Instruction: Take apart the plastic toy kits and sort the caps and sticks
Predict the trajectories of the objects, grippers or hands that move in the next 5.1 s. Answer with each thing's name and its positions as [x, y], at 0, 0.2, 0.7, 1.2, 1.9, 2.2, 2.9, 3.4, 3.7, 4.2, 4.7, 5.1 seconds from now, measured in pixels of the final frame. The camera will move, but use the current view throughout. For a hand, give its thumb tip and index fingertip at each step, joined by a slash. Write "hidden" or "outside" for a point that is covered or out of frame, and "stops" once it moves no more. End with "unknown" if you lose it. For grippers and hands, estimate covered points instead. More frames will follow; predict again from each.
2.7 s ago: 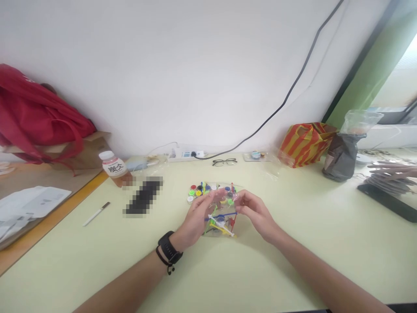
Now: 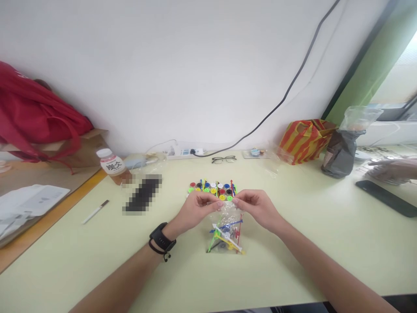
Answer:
clear bag of colorful toy parts: [225, 230] [226, 230] [227, 222] [226, 220] [225, 216] [225, 216] [225, 215] [225, 216] [226, 214] [225, 224] [228, 228] [230, 230]
left hand: [225, 205]/[224, 208] [224, 204]/[224, 208] [219, 200]/[218, 202] [219, 200]/[218, 197] [215, 199]/[216, 196] [217, 198]/[216, 195] [216, 199]/[216, 193] [216, 199]/[217, 198] [217, 201]/[216, 197] [226, 206]/[226, 209] [226, 210]/[224, 215] [226, 211]/[223, 216]
right hand: [232, 202]/[232, 207] [234, 201]/[234, 204] [236, 199]/[235, 205] [236, 199]/[234, 200] [238, 198]/[233, 197] [236, 198]/[232, 194] [237, 198]/[233, 196] [237, 198]/[234, 197] [241, 196]/[233, 198] [231, 205]/[230, 210] [234, 212]/[240, 217] [236, 213]/[252, 219]

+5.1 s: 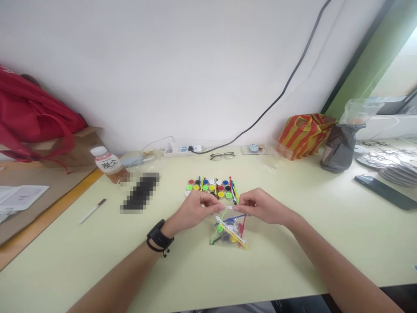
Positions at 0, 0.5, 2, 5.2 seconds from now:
clear bag of colorful toy parts: [229, 227] [227, 228] [237, 260] [293, 185]
left hand: [225, 207]/[222, 212] [224, 208]/[219, 213] [233, 235]/[222, 236] [219, 255]/[229, 246]
right hand: [235, 210]/[251, 215] [237, 210]/[257, 219] [235, 236]/[240, 236] [248, 196]/[242, 198]

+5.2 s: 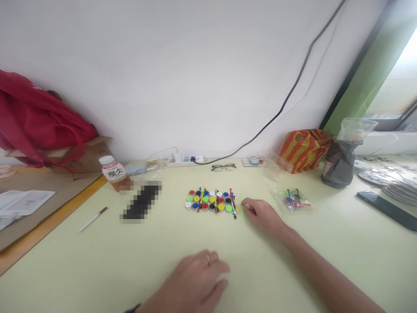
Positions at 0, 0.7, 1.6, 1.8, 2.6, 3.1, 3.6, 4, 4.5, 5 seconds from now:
green plastic cap: [229, 208] hidden [219, 229] [221, 230] [220, 236] [219, 240] [219, 224] [219, 223] [221, 228] [223, 234]
green plastic stick: [243, 211] [247, 214] [219, 233] [220, 234] [220, 238] [219, 241] [220, 235] [219, 231] [220, 232] [221, 243]
left hand: [218, 271]/[229, 262] [224, 222]/[231, 211] [224, 238]/[226, 229] [227, 238]/[231, 232] [223, 241]/[228, 237] [221, 246]/[224, 243] [218, 229]/[219, 222] [217, 227]/[216, 220] [219, 232]/[221, 225] [222, 239]/[220, 235]
right hand: [249, 209]/[243, 211] [256, 214]/[254, 214] [229, 230]/[224, 228] [228, 235]/[223, 230] [231, 242]/[222, 232] [230, 244]/[221, 234] [239, 221]/[232, 212] [228, 235]/[238, 242] [225, 237]/[228, 238] [225, 241]/[232, 245]

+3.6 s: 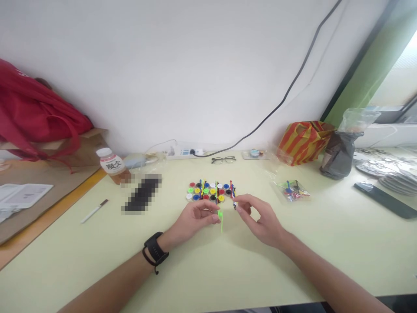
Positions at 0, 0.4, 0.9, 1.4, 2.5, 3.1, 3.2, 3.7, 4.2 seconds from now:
green plastic cap: [220, 214] [220, 212] [222, 218] [224, 223] [257, 188] [260, 192] stops
yellow plastic cap: [221, 198] [221, 198] [221, 198] [221, 198] [222, 200] [222, 219] [223, 221] stops
left hand: [219, 219]/[220, 211] [218, 217]/[217, 209] [220, 221]/[221, 214] [223, 227]/[221, 224] [223, 226]/[228, 205] [223, 227]/[229, 220] [222, 226]/[228, 221] stops
right hand: [240, 210]/[233, 202] [230, 223]/[239, 230] [226, 226]/[229, 227] [226, 230]/[233, 233] [259, 190]/[261, 192] [242, 199]/[233, 194] [241, 199]/[234, 195] [244, 198]/[241, 199] [250, 195]/[247, 194]

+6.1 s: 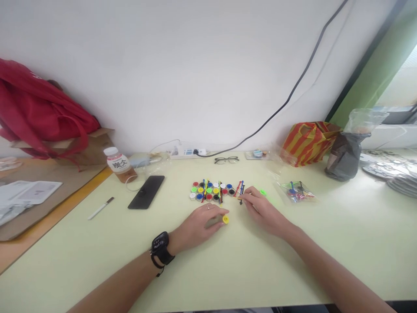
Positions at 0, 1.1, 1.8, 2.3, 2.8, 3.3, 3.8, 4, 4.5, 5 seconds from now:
yellow plastic cap: [225, 219] [228, 220] [229, 219] [231, 226] [230, 225] [230, 225] [228, 225] [227, 225] [231, 219] [230, 219]
yellow plastic stick: [242, 199] [225, 218] [225, 218] [231, 225] [226, 225] [226, 225] [227, 224] [226, 223] [230, 218] [230, 219]
left hand: [223, 224]/[229, 216] [221, 220]/[224, 222] [221, 223]/[228, 220] [224, 235]/[232, 230] [226, 233]/[232, 221] [219, 213]/[222, 201] [230, 229]/[231, 224] [226, 228]/[228, 225] [229, 222]/[232, 221] [229, 223]/[232, 221]
right hand: [246, 202]/[237, 202] [234, 215]/[233, 214] [234, 217]/[233, 217] [236, 222]/[237, 225] [243, 219]/[241, 211] [250, 210]/[264, 226] [240, 229]/[237, 232] [243, 225]/[239, 222] [234, 221]/[230, 220] [233, 221]/[230, 222]

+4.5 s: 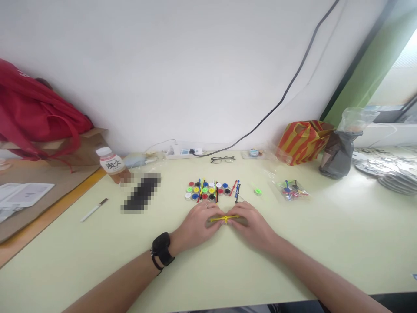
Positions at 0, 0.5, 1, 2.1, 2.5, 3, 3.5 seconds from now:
yellow plastic stick: [225, 218] [225, 219] [225, 219] [223, 225] [223, 227] [221, 222] [226, 228]
left hand: [223, 222]/[227, 221] [224, 222]/[227, 220] [215, 211]/[217, 200] [216, 210]/[220, 208] [226, 222]/[229, 218] [222, 214]/[223, 209] [227, 226]/[227, 219]
right hand: [229, 221]/[225, 220] [228, 221]/[226, 221] [238, 209]/[243, 219] [233, 225]/[226, 224] [234, 223]/[227, 222] [233, 227]/[234, 218] [230, 226]/[234, 229]

